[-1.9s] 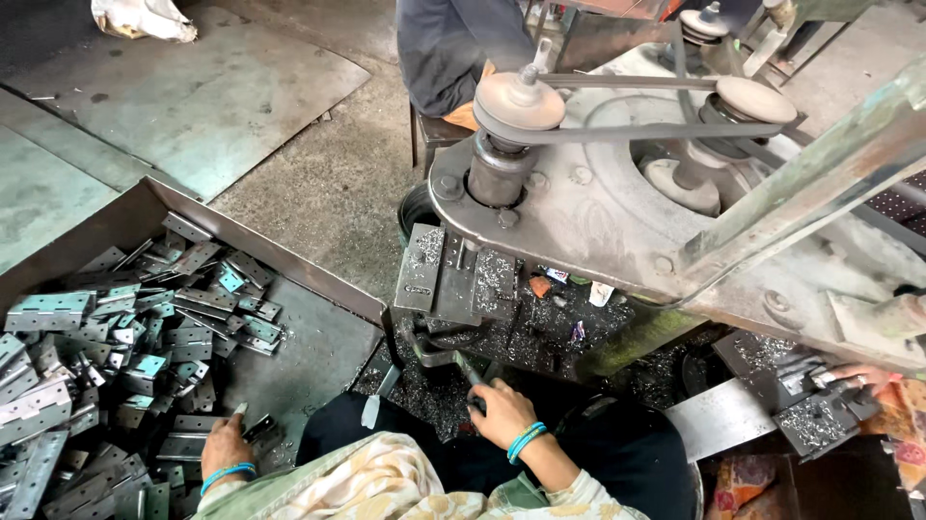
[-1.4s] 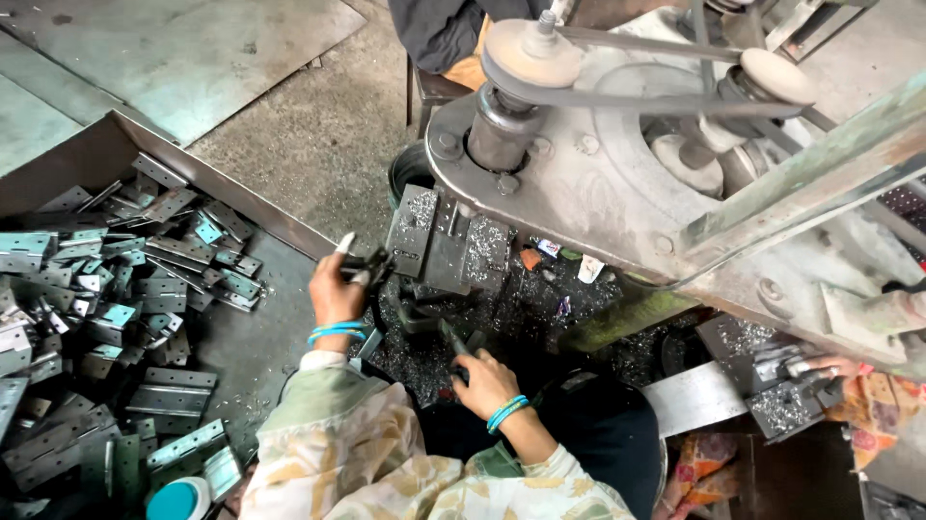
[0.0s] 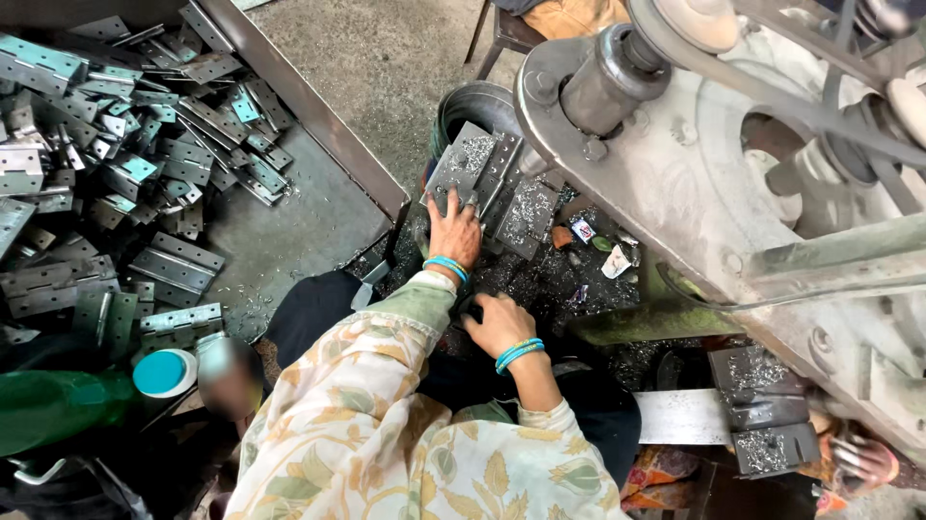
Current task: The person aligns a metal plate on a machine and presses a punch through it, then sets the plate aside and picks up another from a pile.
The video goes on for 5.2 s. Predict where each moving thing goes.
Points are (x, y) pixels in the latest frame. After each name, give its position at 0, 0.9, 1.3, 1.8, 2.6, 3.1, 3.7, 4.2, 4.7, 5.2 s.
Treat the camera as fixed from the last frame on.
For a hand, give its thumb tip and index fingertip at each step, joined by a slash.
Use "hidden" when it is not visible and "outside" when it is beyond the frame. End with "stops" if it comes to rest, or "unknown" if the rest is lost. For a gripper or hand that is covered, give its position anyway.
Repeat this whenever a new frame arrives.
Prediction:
steel hinge plate with holes: (496, 176) (500, 167) (504, 158) (504, 158) (496, 164) (495, 170) (481, 221) (518, 243) (476, 224) (486, 202)
left hand: (476, 229)/(471, 215) (483, 229)/(476, 221) (484, 218)/(479, 213) (482, 211)/(480, 205) (486, 201)/(487, 186) (483, 213)/(482, 202) (470, 255)/(470, 240) (477, 242)/(476, 232) (448, 222)/(451, 200) (473, 244)/(469, 230)
right hand: (465, 319)/(475, 304) (468, 326)/(478, 311) (456, 356)/(463, 336) (445, 364)/(453, 344) (460, 343)/(471, 324) (461, 349)/(470, 332) (465, 339)/(478, 311) (532, 261)/(555, 242) (485, 259)/(481, 235) (479, 353)/(487, 315)

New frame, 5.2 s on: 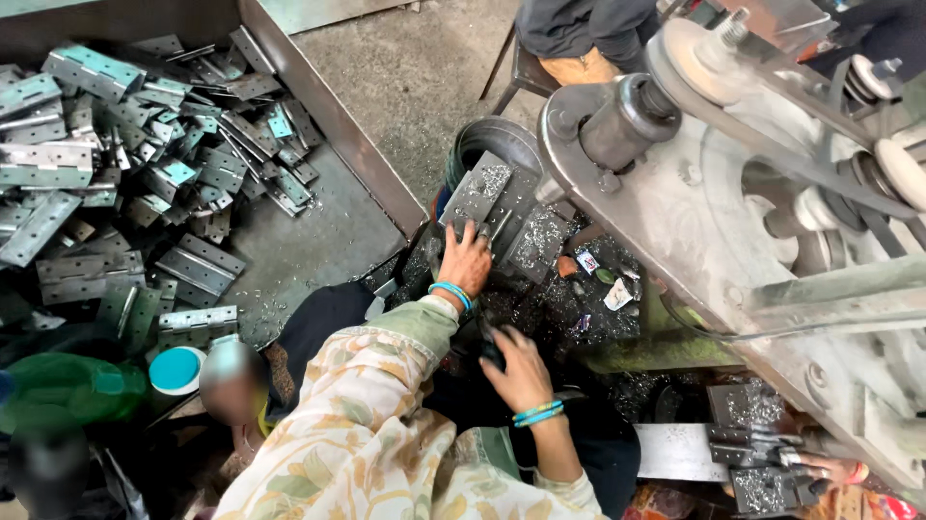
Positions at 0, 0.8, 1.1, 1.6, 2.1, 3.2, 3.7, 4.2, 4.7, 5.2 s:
steel hinge plate with holes: (502, 224) (502, 232) (499, 230) (505, 225) (506, 222) (512, 208) (520, 197) (522, 194) hidden hidden
bent metal lever with black grip: (486, 332) (498, 345) (481, 329) (485, 319) (471, 342) (461, 350) (461, 348) (460, 354) (486, 318) (485, 314)
left hand: (486, 261)/(483, 248) (487, 263)/(486, 252) (485, 261)/(483, 250) (492, 258)/(487, 253) (491, 252)/(489, 241) (493, 237)/(491, 233) (501, 228)/(498, 222) (503, 229)/(502, 222) (402, 229)/(406, 205) (257, 269)/(248, 255)
right hand: (483, 364)/(494, 329) (495, 383)/(509, 339) (465, 387)/(489, 337) (483, 341)/(497, 307) (459, 388)/(462, 358) (438, 404)/(446, 361) (438, 396)/(448, 360) (439, 397)/(446, 361) (483, 374)/(492, 340) (488, 368)/(490, 340)

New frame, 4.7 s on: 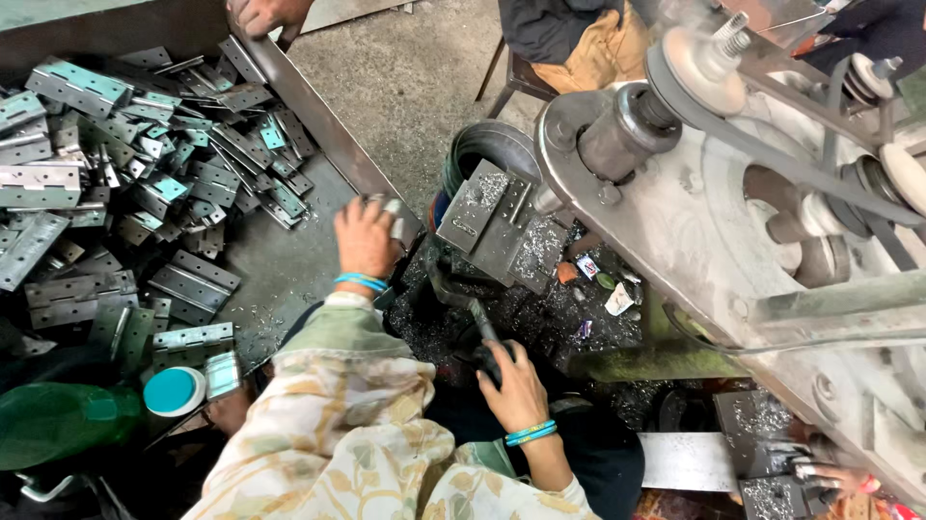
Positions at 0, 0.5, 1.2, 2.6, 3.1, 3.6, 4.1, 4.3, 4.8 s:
steel hinge plate with holes: (194, 282) (183, 274) (237, 271) (298, 236) (281, 272) (384, 219) (506, 206) (504, 185) (499, 184)
steel hinge plate with holes: hidden hidden (228, 299) (319, 251) (321, 269) stops
left hand: (391, 231)/(393, 207) (246, 281)/(236, 267) (295, 279)/(287, 260) (294, 261)/(288, 234) (285, 275)/(256, 237) (377, 210)/(367, 159) (480, 239)/(491, 223) (485, 243)/(491, 231) (488, 252)/(485, 245)
right hand: (480, 376)/(488, 341) (485, 369)/(486, 340) (480, 365)/(482, 339) (479, 365)/(480, 339) (480, 365)/(480, 340) (481, 367)/(480, 343) (480, 370)/(483, 340) (478, 363)/(481, 335) (475, 353)/(482, 321)

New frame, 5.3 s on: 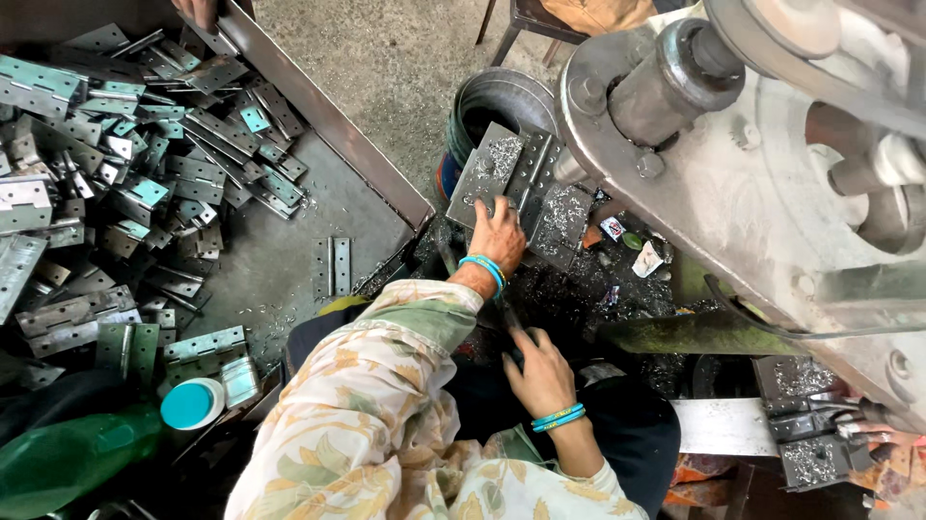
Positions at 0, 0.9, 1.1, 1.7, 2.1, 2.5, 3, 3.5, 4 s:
steel hinge plate with holes: (534, 173) (536, 162) (537, 157) (530, 158) (531, 158) (528, 177) (535, 178) (522, 183) (513, 227)
bent metal lever with black grip: (508, 313) (497, 332) (501, 330) (485, 340) (499, 324) (487, 343) (499, 350) (494, 339) (509, 321)
left hand: (516, 239)/(508, 229) (511, 220)/(511, 208) (510, 216)/(509, 205) (507, 223)/(502, 216) (506, 218)/(502, 214) (508, 213)/(506, 200) (524, 215)/(521, 193) (516, 219)/(516, 196) (498, 271)/(497, 258)
right hand: (505, 357)/(512, 327) (496, 384)/(496, 351) (497, 389)/(497, 354) (491, 395)/(481, 361) (497, 389)/(498, 349) (489, 408)/(479, 368) (508, 411)/(492, 372) (509, 405)/(492, 370) (524, 374)/(514, 340)

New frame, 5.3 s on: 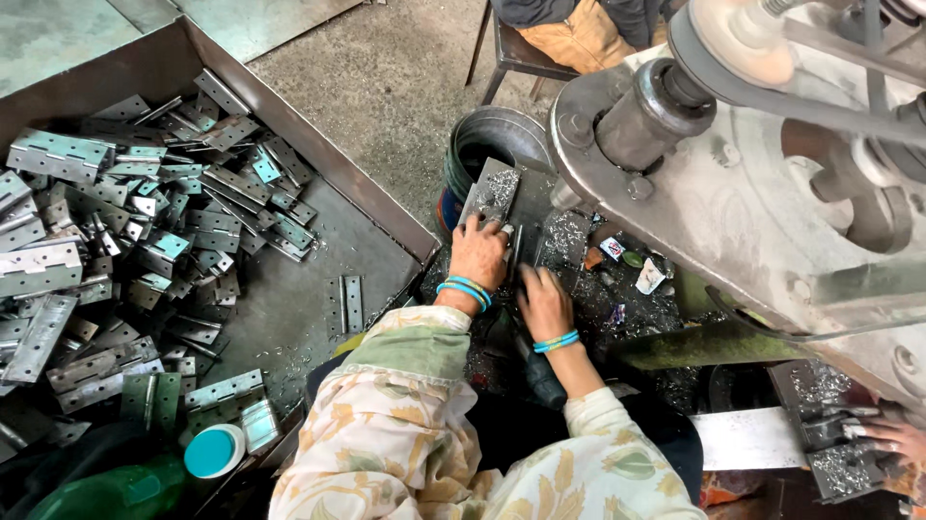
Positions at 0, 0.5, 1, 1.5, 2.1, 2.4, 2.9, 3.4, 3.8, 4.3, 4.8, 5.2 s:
steel hinge plate with holes: (518, 250) (525, 223) (514, 236) (516, 227) (516, 222) (518, 215) (521, 207) (519, 208) (524, 196) (523, 199) (516, 199) (532, 188)
bent metal lever with black grip: (522, 347) (525, 330) (514, 343) (502, 349) (498, 361) (510, 340) (508, 345) (508, 353) (504, 351) (509, 340) (504, 346) (498, 361)
left hand: (503, 256)/(501, 238) (513, 246)/(507, 237) (503, 264)/(497, 257) (507, 261)/(499, 256) (506, 254)/(499, 248) (506, 251)/(501, 244) (507, 239)/(502, 235) (505, 239)/(504, 220) (510, 231)/(505, 224) (512, 239)/(500, 228) (506, 241)/(501, 223) (522, 228)/(514, 213)
right hand: (522, 296)/(521, 269) (524, 362)/(537, 323) (516, 381)/(529, 344) (505, 410)/(509, 362) (501, 421)/(495, 379) (515, 401)/(513, 360) (514, 402)/(511, 365) (507, 404)/(505, 367) (505, 410)/(493, 375) (517, 401)/(510, 368) (511, 406)/(503, 368) (500, 421)/(489, 385)

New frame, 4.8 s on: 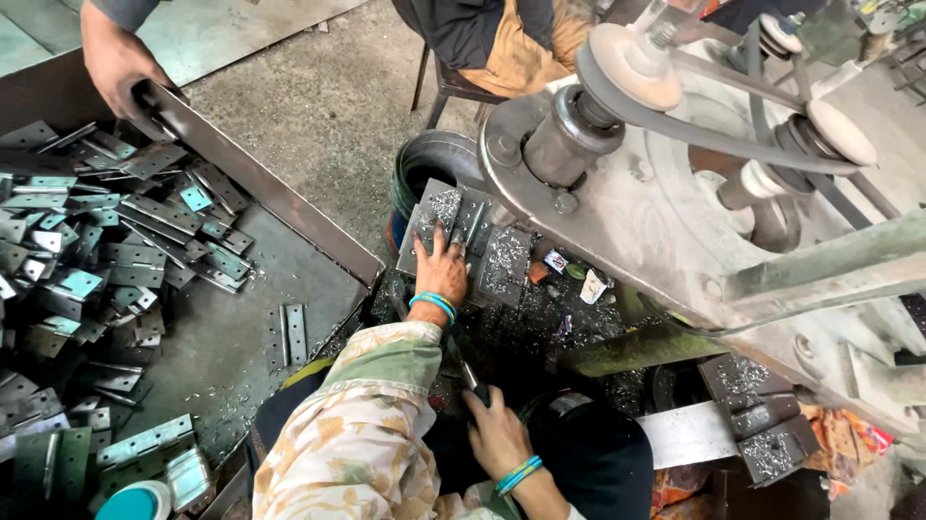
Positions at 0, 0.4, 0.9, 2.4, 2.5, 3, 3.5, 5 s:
steel hinge plate with holes: (285, 335) (285, 335) hidden (470, 230) (472, 237) (476, 236) (470, 223) (473, 220)
left hand: (464, 266)/(458, 249) (478, 254)/(471, 239) (308, 314)/(290, 293) (452, 265)/(453, 236) (450, 279)/(455, 260) (459, 289)/(456, 278) (463, 272)/(457, 264) (468, 255)/(464, 235)
right hand: (475, 430)/(465, 392) (465, 447)/(453, 411) (483, 417)/(474, 377) (483, 412)/(474, 376) (483, 412)/(474, 375) (474, 393)/(476, 345) (466, 432)/(460, 394) (483, 422)/(472, 384)

